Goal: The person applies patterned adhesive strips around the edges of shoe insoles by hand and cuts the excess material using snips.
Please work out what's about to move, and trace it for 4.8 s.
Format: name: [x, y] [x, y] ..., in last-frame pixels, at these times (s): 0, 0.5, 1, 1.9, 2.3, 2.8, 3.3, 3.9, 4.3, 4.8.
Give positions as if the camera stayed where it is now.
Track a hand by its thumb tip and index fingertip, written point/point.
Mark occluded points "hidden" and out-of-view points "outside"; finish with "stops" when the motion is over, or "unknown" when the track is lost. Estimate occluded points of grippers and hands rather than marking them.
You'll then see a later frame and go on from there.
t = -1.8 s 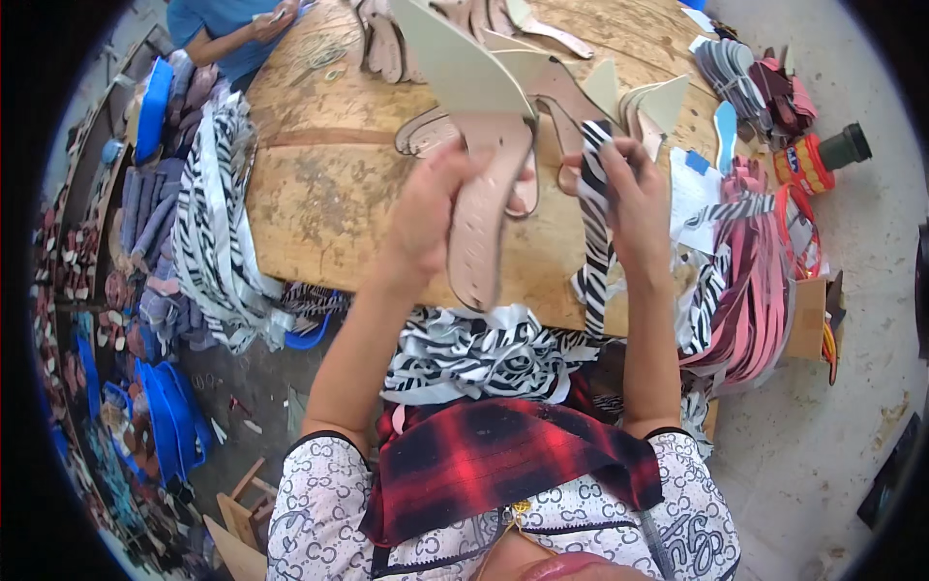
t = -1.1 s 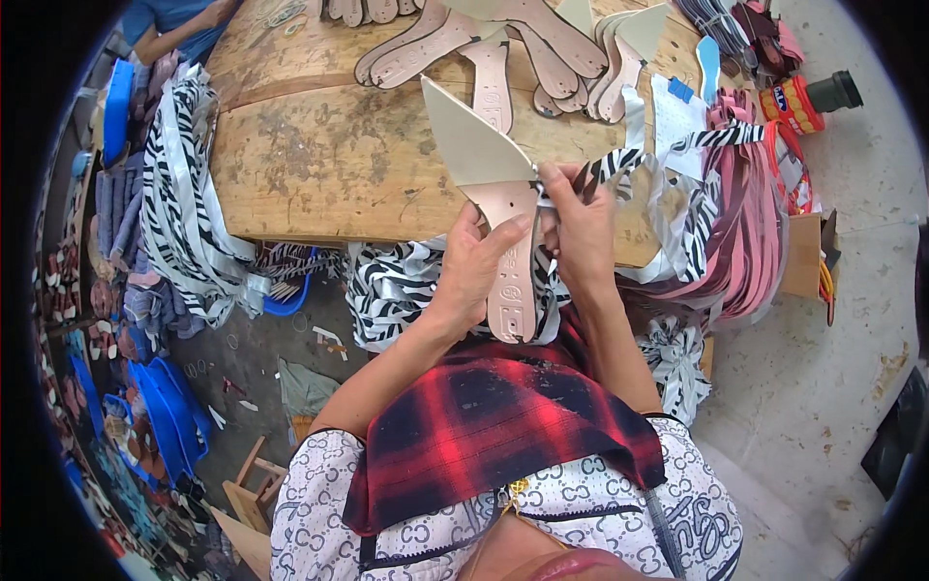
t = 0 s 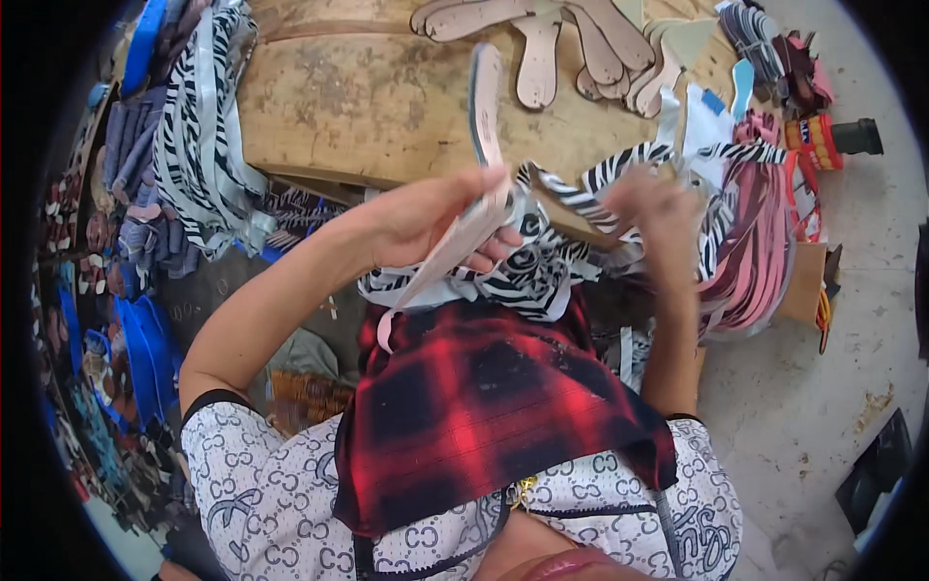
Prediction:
pink insole with pointed cream toe: [479, 215] [544, 252] [546, 267] [522, 269] [523, 282] [517, 279] [483, 207] [495, 173] [559, 208] [555, 236]
zebra-patterned adhesive strip: [595, 196] [617, 180] [610, 221] [593, 185] [597, 191] [585, 179] [602, 89] [626, 174] [650, 82] [645, 199]
small dark snips: hidden hidden hidden hidden hidden hidden [626, 114] [658, 109] [673, 106] hidden
left hand: [497, 176]/[512, 217] [510, 304]/[522, 234] [514, 314]/[542, 260] [530, 308]/[553, 244] [532, 276]/[539, 244] [498, 288]/[506, 287] [527, 253]/[533, 174] [539, 202]/[553, 118] [606, 102]/[576, 58] [562, 93]/[561, 82]
right hand: [617, 183]/[602, 192] [625, 236]/[594, 232] [615, 232]/[596, 231] [585, 178]/[569, 194] [631, 192]/[608, 203] [646, 179]/[608, 199] [664, 34]/[602, 26] [659, 196]/[619, 198] [636, 74]/[622, 67] [617, 194]/[601, 179]

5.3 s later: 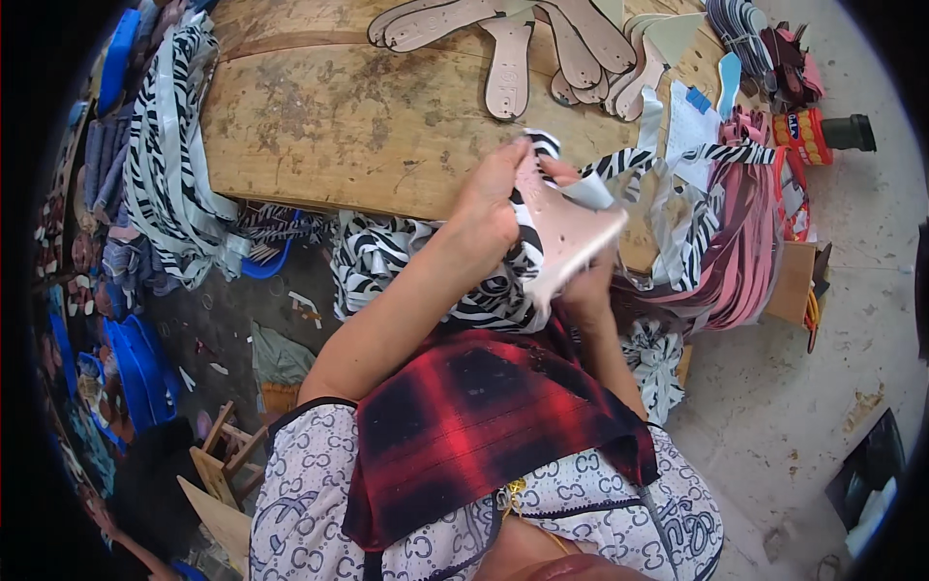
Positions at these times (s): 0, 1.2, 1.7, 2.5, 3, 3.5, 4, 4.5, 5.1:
pink insole with pointed cream toe: [563, 232] [529, 268] [558, 176] [539, 166] [566, 216] [596, 222] [544, 217] [452, 176] outside
zebra-patterned adhesive strip: [592, 186] [572, 193] [602, 173] [602, 178] [604, 177] [620, 165] [575, 151] [563, 135] [632, 168]
small dark snips: hidden hidden [609, 259] [605, 247] [603, 240] [699, 171] [590, 224] [554, 190] [540, 126]
left hand: [527, 145]/[545, 150] [471, 329]/[516, 258] [553, 276]/[541, 191] [547, 222]/[534, 185] [582, 294]/[553, 200] [582, 322]/[566, 217] [516, 287]/[542, 171] [451, 258]/[453, 130] outside
right hand: [545, 273]/[560, 177] [577, 214]/[543, 216] [646, 187]/[577, 178] [552, 216]/[551, 221] [618, 196]/[584, 197] [653, 155]/[651, 169] [601, 190]/[560, 208] [548, 164]/[531, 162] [556, 130]/[553, 116]

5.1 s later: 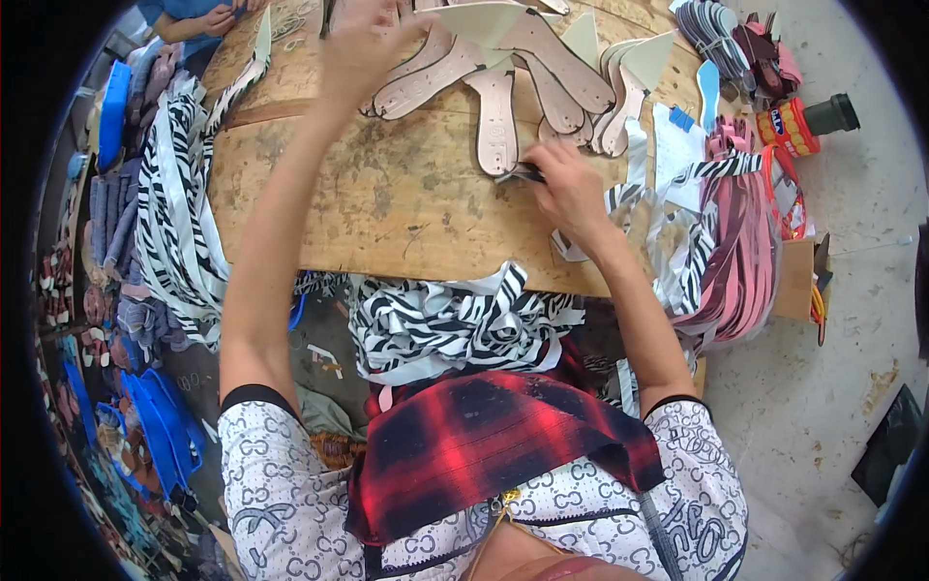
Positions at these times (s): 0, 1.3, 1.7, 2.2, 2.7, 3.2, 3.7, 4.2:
pink insole with pointed cream toe: [546, 45] [513, 45] [427, 96] [485, 259] [505, 230] [584, 158] [566, 216] [556, 212]
zebra-patterned adhesive strip: [617, 200] [570, 183] [612, 206] [585, 217] [635, 210] [565, 239] [677, 257] [674, 262]
small dark snips: [523, 174] [437, 101] [535, 110] [572, 227] hidden hidden hidden hidden
left hand: [428, 35]/outside [452, 2]/[423, 7] outside [425, 142]/[435, 162] [496, 79]/[489, 101] [496, 112]/[459, 41] [195, 245]/[189, 249] [180, 247]/[182, 250]
right hand: [539, 175]/[534, 162] [461, 105]/[451, 80] [538, 117]/[534, 108] [540, 227]/[537, 227] [539, 193]/[530, 182] [614, 125]/[605, 127] [576, 186]/[573, 202] [567, 185]/[561, 202]

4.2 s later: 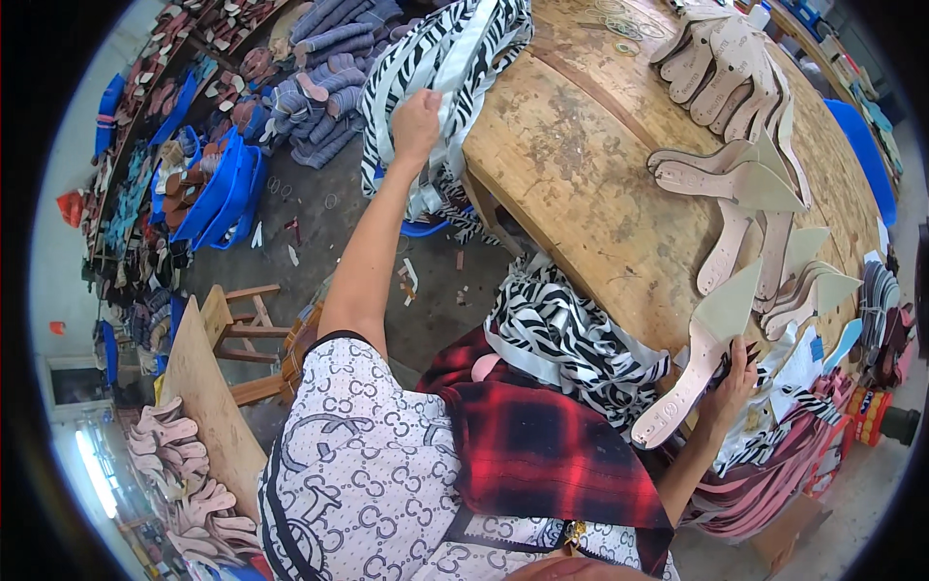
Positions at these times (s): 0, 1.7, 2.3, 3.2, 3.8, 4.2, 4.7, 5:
pink insole with pointed cream toe: [707, 349] [641, 373] [682, 403] [649, 411] [650, 407] [653, 419] [650, 415] [637, 423]
zebra-patterned adhesive strip: [755, 443] [753, 377] [732, 378] [697, 414] [727, 376] [735, 382] [741, 375] [733, 374]
left hand: [439, 92]/[433, 95] [626, 365]/[673, 338] [642, 456]/[665, 395] [616, 441]/[637, 397] [640, 450]/[652, 402] [646, 450]/[672, 415] [638, 441]/[672, 390] [624, 412]/[641, 394]
right hand: [742, 340]/[727, 346] [812, 382]/[805, 376] [714, 398]/[710, 387] [707, 421]/[700, 422] [689, 399]/[683, 383] [739, 388]/[709, 377] [739, 409]/[726, 406] [738, 409]/[726, 405]

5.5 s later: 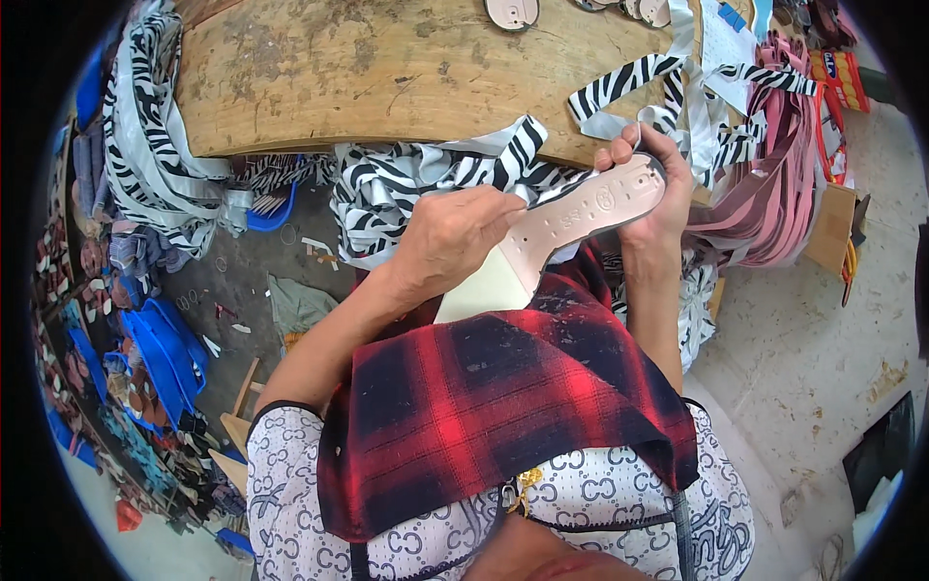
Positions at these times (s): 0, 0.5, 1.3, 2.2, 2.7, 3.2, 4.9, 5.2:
pink insole with pointed cream toe: [534, 240] [530, 246] [536, 248] [548, 154] [527, 129] [257, 13] [108, 358] [119, 424]
zebra-patterned adhesive strip: [627, 81] [616, 87] [627, 84] [638, 74] [608, 68] [619, 54] [477, 141] [498, 263]
left hand: [511, 213]/[514, 199] [549, 226]/[506, 221] [508, 266]/[495, 250] [561, 53]/[557, 48] [529, 15]/[539, 20] unknown
right hand: [656, 130]/[637, 138] [660, 125]/[644, 137] [707, 129]/[684, 152] [656, 136]/[621, 130] [617, 159]/[635, 140] [669, 141]/[682, 108] [863, 182]/[859, 187] [887, 204]/[878, 200]

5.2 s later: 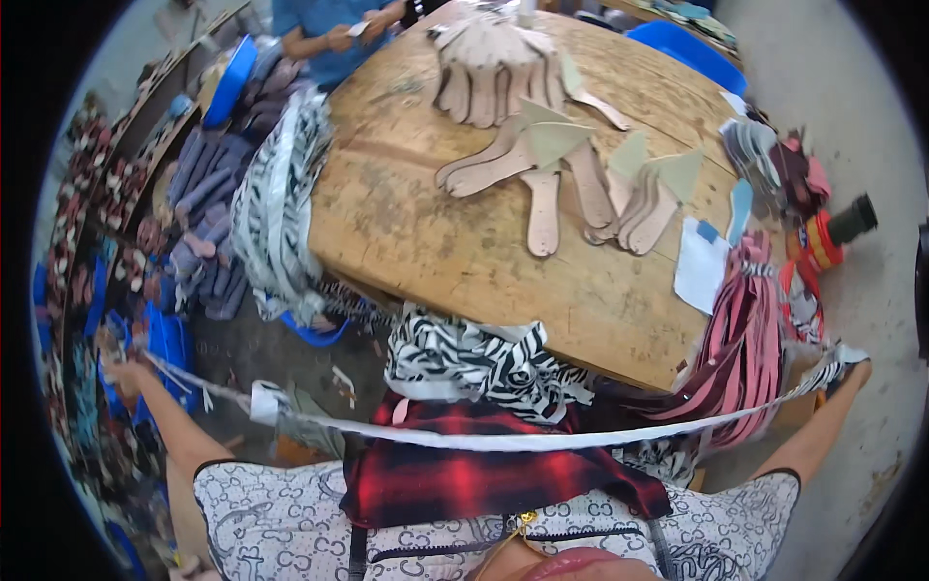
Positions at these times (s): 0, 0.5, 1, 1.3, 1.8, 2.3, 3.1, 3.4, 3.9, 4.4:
pink insole with pointed cream toe: [119, 363] [205, 326] [139, 338] [175, 355] [270, 338] [311, 291] [266, 307] [298, 298] [802, 267] [634, 291]
zebra-patterned adhesive strip: [501, 443] [449, 375] [419, 368] [443, 355] [520, 283] [573, 250] [447, 235] [373, 211] [543, 122] [481, 168]
left hand: [119, 355]/[134, 363] [157, 272]/[194, 250] [103, 297]/[125, 269] [142, 310]/[161, 299] [243, 276]/[280, 268] [289, 212]/[335, 211] [226, 249]/[250, 245] [241, 229]/[282, 224] [836, 80]/[843, 134] [761, 152]/[758, 192]
right hand: [871, 326]/[863, 329] [700, 274]/[698, 248] [480, 385]/[489, 374] [557, 362]/[562, 356] [674, 290]/[684, 290] [578, 263]/[602, 267] [704, 294]/[707, 284] [790, 272]/[796, 258] [773, 262]/[785, 244] [614, 210]/[591, 197]

